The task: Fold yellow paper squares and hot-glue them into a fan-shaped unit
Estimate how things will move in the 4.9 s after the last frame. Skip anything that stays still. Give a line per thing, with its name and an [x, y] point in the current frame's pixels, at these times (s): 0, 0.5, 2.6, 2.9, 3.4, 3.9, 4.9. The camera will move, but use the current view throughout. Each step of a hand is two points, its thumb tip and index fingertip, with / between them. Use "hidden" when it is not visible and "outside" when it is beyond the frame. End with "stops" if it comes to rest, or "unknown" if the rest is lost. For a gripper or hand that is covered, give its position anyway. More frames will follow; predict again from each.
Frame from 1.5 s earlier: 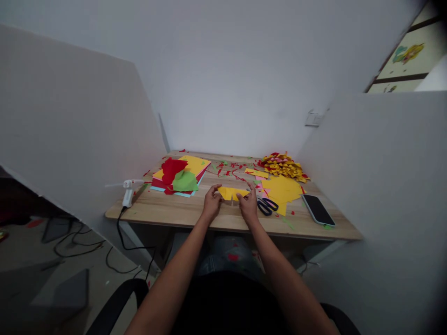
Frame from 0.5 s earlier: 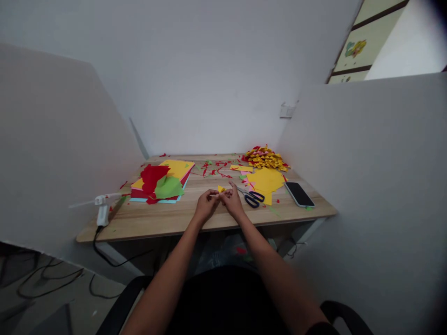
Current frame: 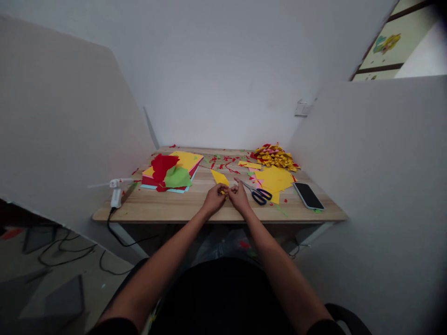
left hand: [227, 189]/[227, 186] [225, 189]/[225, 187] [223, 187]/[223, 182] [225, 189]/[226, 185] [225, 189]/[225, 185] [228, 193]/[227, 188] [218, 184]/[218, 181]
right hand: [227, 186]/[228, 182] [227, 186]/[228, 184] [221, 192]/[221, 191] [222, 191]/[222, 189] [223, 191]/[223, 189] [221, 192]/[221, 190] [230, 186]/[230, 183]

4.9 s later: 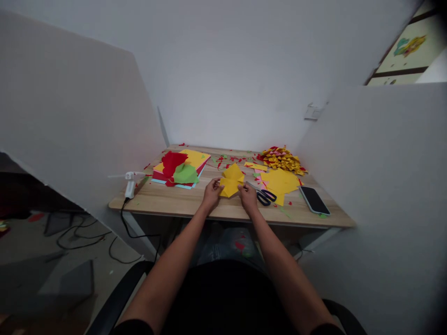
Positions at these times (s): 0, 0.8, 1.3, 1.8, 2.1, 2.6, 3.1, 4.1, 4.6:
folded yellow paper square with slits: [232, 181] [231, 182] [227, 172] [233, 190] [233, 191] [229, 200] [234, 201] [229, 202] [231, 207]
left hand: [224, 182]/[224, 179] [223, 182]/[224, 180] [219, 180]/[218, 179] [223, 182]/[223, 180] [223, 183]/[224, 181] [223, 183]/[223, 181] [223, 181]/[225, 181] [227, 186]/[228, 185] [230, 189]/[231, 189]
right hand: [235, 185]/[236, 182] [233, 186]/[233, 184] [239, 183]/[241, 180] [246, 180]/[249, 176] [241, 181]/[239, 181] [232, 186]/[231, 184] [234, 186]/[234, 183] [233, 188]/[232, 186] [232, 189]/[231, 187]

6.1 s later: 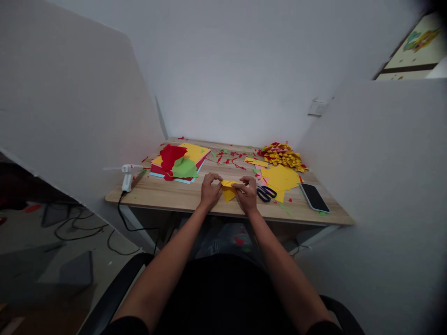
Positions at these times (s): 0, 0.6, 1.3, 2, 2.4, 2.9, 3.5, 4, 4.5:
folded yellow paper square with slits: [230, 189] [231, 182] [232, 194] [225, 211] [227, 217] [223, 199] [231, 185] [240, 180] [236, 198]
left hand: [224, 179]/[221, 176] [227, 181]/[224, 178] [240, 202]/[233, 216] [226, 195]/[226, 188] [228, 197]/[225, 207] [217, 197]/[221, 189] [227, 213]/[227, 205] [229, 212]/[227, 213] [235, 211]/[242, 203]
right hand: [235, 185]/[236, 183] [237, 184]/[238, 182] [244, 200]/[243, 208] [235, 199]/[235, 196] [238, 195]/[242, 211] [242, 205]/[235, 196] [243, 211]/[239, 202] [240, 212]/[240, 215] [243, 208]/[248, 211]

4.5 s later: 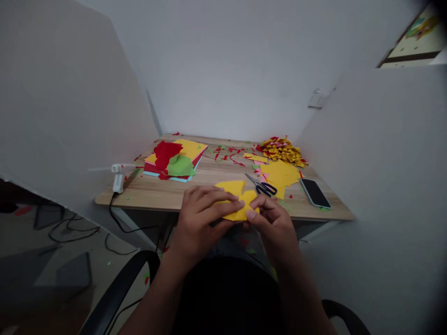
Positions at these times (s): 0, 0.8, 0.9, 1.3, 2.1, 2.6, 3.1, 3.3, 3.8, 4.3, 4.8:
folded yellow paper square with slits: [236, 201] [228, 234] [235, 239] [235, 201] [228, 188] stops
left hand: [235, 215]/[242, 207] [237, 217]/[234, 207] [237, 219]/[234, 204] [229, 201]/[230, 203] [224, 202]/[225, 200] [225, 199]/[223, 202] [225, 200]/[224, 200] [225, 205]/[228, 201] [223, 212]/[226, 201] stops
right hand: [244, 212]/[250, 215] [235, 215]/[233, 211] [239, 213]/[241, 211] [243, 203]/[241, 205] [233, 204]/[230, 203] [233, 199]/[237, 200] [232, 197]/[236, 199] [232, 199]/[236, 199] [232, 199]/[235, 199] [240, 197]/[245, 197] [242, 210]/[238, 201]

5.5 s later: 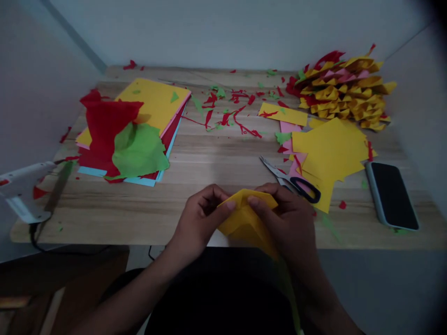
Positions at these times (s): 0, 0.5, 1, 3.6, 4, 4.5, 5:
folded yellow paper square with slits: [249, 219] [237, 222] [241, 209] [228, 209] [221, 215] [220, 229] [222, 236]
left hand: [238, 202]/[229, 206] [237, 198]/[231, 209] [245, 206]/[241, 205] [223, 198]/[219, 188] [229, 206]/[224, 207] [225, 198]/[217, 219] [227, 212]/[223, 220]
right hand: [250, 198]/[252, 200] [245, 209]/[239, 211] [246, 209]/[242, 203] unknown

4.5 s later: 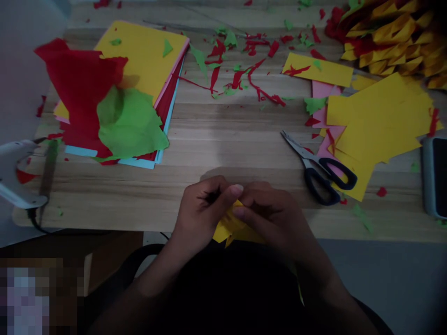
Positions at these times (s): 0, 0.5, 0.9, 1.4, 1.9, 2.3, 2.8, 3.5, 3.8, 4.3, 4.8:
folded yellow paper square with slits: [235, 224] [237, 232] [237, 231] [232, 215] [237, 210] [240, 207] [244, 209] [245, 207] [244, 212] [248, 212] [249, 200]
left hand: [240, 186]/[230, 210] [242, 202]/[237, 212] [244, 196]/[236, 213] [232, 186]/[223, 201] [239, 198]/[232, 202] [227, 196]/[231, 184] [228, 196]/[241, 187] [227, 195]/[240, 187] [226, 196]/[241, 188] [229, 206]/[242, 188] [225, 198]/[242, 183]
right hand: [232, 208]/[245, 223] [238, 213]/[252, 230] [239, 211]/[253, 228] [239, 203]/[247, 209] [249, 192]/[247, 199] [244, 187]/[248, 193] [251, 189]/[246, 183] [250, 177]/[247, 175] [247, 183]/[244, 182] [258, 195]/[251, 194] [268, 186]/[266, 180]

